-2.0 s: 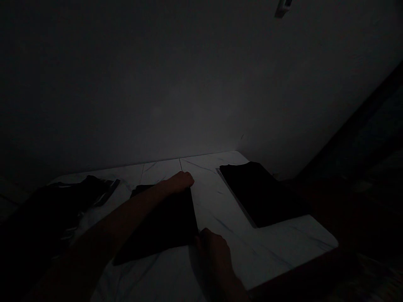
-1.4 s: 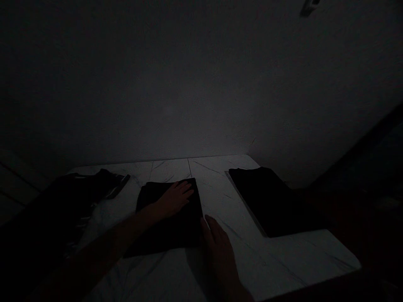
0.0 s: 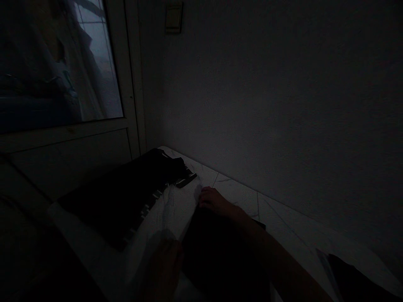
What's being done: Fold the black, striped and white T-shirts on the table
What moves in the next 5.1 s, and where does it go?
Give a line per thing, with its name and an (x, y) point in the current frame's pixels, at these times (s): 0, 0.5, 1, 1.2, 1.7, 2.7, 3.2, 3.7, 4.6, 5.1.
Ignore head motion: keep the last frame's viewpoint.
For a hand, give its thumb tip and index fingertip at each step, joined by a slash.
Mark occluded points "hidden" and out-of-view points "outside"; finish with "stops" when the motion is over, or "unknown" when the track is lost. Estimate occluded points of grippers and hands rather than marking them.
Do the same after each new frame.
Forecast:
black T-shirt: (224, 254) (220, 254) (220, 254) (227, 255) (230, 254) (230, 254) (230, 254) (230, 254) (228, 249) (229, 248)
left hand: (178, 253)/(183, 255) (173, 254)/(181, 248) (169, 260)/(179, 249) (191, 241)/(203, 230) (223, 216)/(224, 205) (211, 227)/(216, 213) (181, 246)/(192, 230) (198, 252)/(214, 250) (200, 205)/(196, 203) (194, 220)/(194, 221)
right hand: (197, 206)/(198, 206) (197, 202)/(199, 203) (197, 199)/(201, 199) (200, 190)/(201, 191) (238, 228)/(239, 214) (233, 258)/(241, 235) (228, 277)/(232, 248) (232, 266)/(236, 241) (267, 255)/(271, 257) (257, 272)/(259, 266)

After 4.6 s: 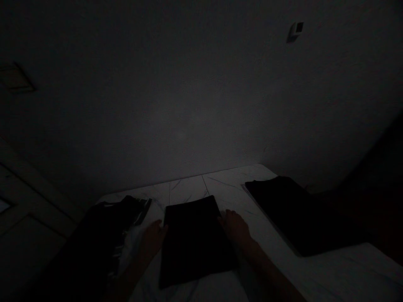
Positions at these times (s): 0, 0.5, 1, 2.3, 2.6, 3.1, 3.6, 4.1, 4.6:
black T-shirt: (195, 239) (193, 239) (194, 238) (283, 179) (312, 210) (305, 214) (303, 216) (297, 214) (301, 213)
left hand: (165, 225)/(163, 226) (165, 243)/(167, 242) (176, 232)/(174, 237) (261, 172)/(255, 168) (284, 205)/(270, 198) (276, 202)/(272, 204) (272, 190)/(265, 189) (262, 188)/(259, 186) (265, 192)/(260, 183)
right hand: (220, 217)/(224, 215) (219, 234)/(220, 228) (214, 222)/(218, 223) (303, 171)/(297, 168) (326, 193)/(319, 192) (316, 195)/(316, 199) (305, 185)/(303, 185) (295, 182)/(295, 184) (317, 198)/(317, 199)

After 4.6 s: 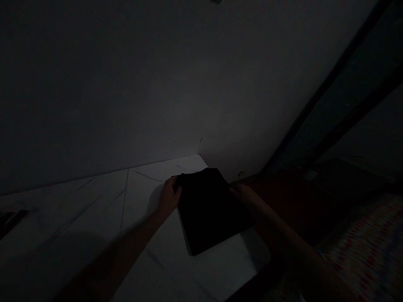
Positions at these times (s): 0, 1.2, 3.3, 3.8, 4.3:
black T-shirt: (210, 208) (208, 205) (205, 195) stops
left hand: (182, 190)/(180, 180) (192, 251)/(197, 252) outside outside outside
right hand: (228, 191)/(229, 191) (241, 206)/(241, 208) unknown

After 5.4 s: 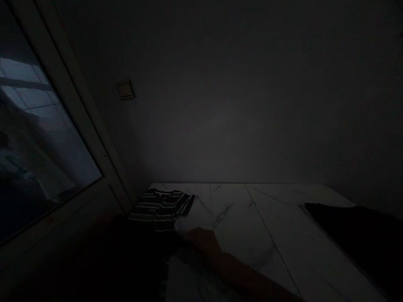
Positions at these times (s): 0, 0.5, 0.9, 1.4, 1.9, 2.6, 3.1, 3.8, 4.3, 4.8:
black T-shirt: (123, 264) (199, 296) (229, 255) (244, 236) (239, 234) (240, 232) (241, 232) (241, 258) (237, 247) (237, 247)
right hand: (187, 245)/(182, 243) outside/(367, 262) unknown

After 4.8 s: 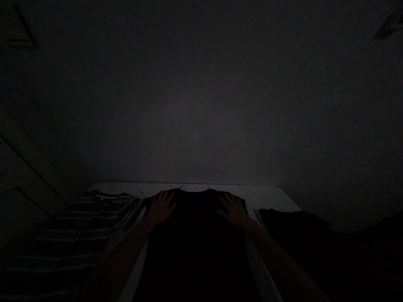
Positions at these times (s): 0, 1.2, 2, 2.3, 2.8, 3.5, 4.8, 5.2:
black T-shirt: (196, 247) (196, 247) (192, 246) (193, 243) (197, 248) (196, 253) (203, 265) (206, 275)
left hand: (176, 204)/(173, 194) (188, 202)/(187, 193) (221, 213)/(219, 201) (225, 212)/(222, 201) (235, 209)/(232, 200) (242, 222)/(239, 210) outside outside
right hand: (218, 211)/(220, 197) (196, 204)/(197, 193) (236, 201)/(238, 201) (242, 195)/(243, 192) (253, 220)/(251, 214) outside outside unknown

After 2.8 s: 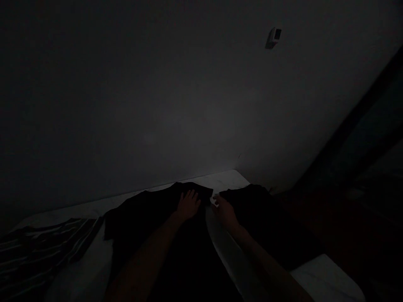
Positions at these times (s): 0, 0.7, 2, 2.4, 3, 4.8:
black T-shirt: (167, 250) (165, 255) (171, 264) (175, 272) (167, 273) (170, 253)
left hand: (199, 201)/(197, 193) (205, 210)/(203, 200) outside outside (96, 257)/(97, 245) (96, 257)/(95, 249)
right hand: (213, 206)/(212, 200) (245, 301)/(229, 283) outside unknown

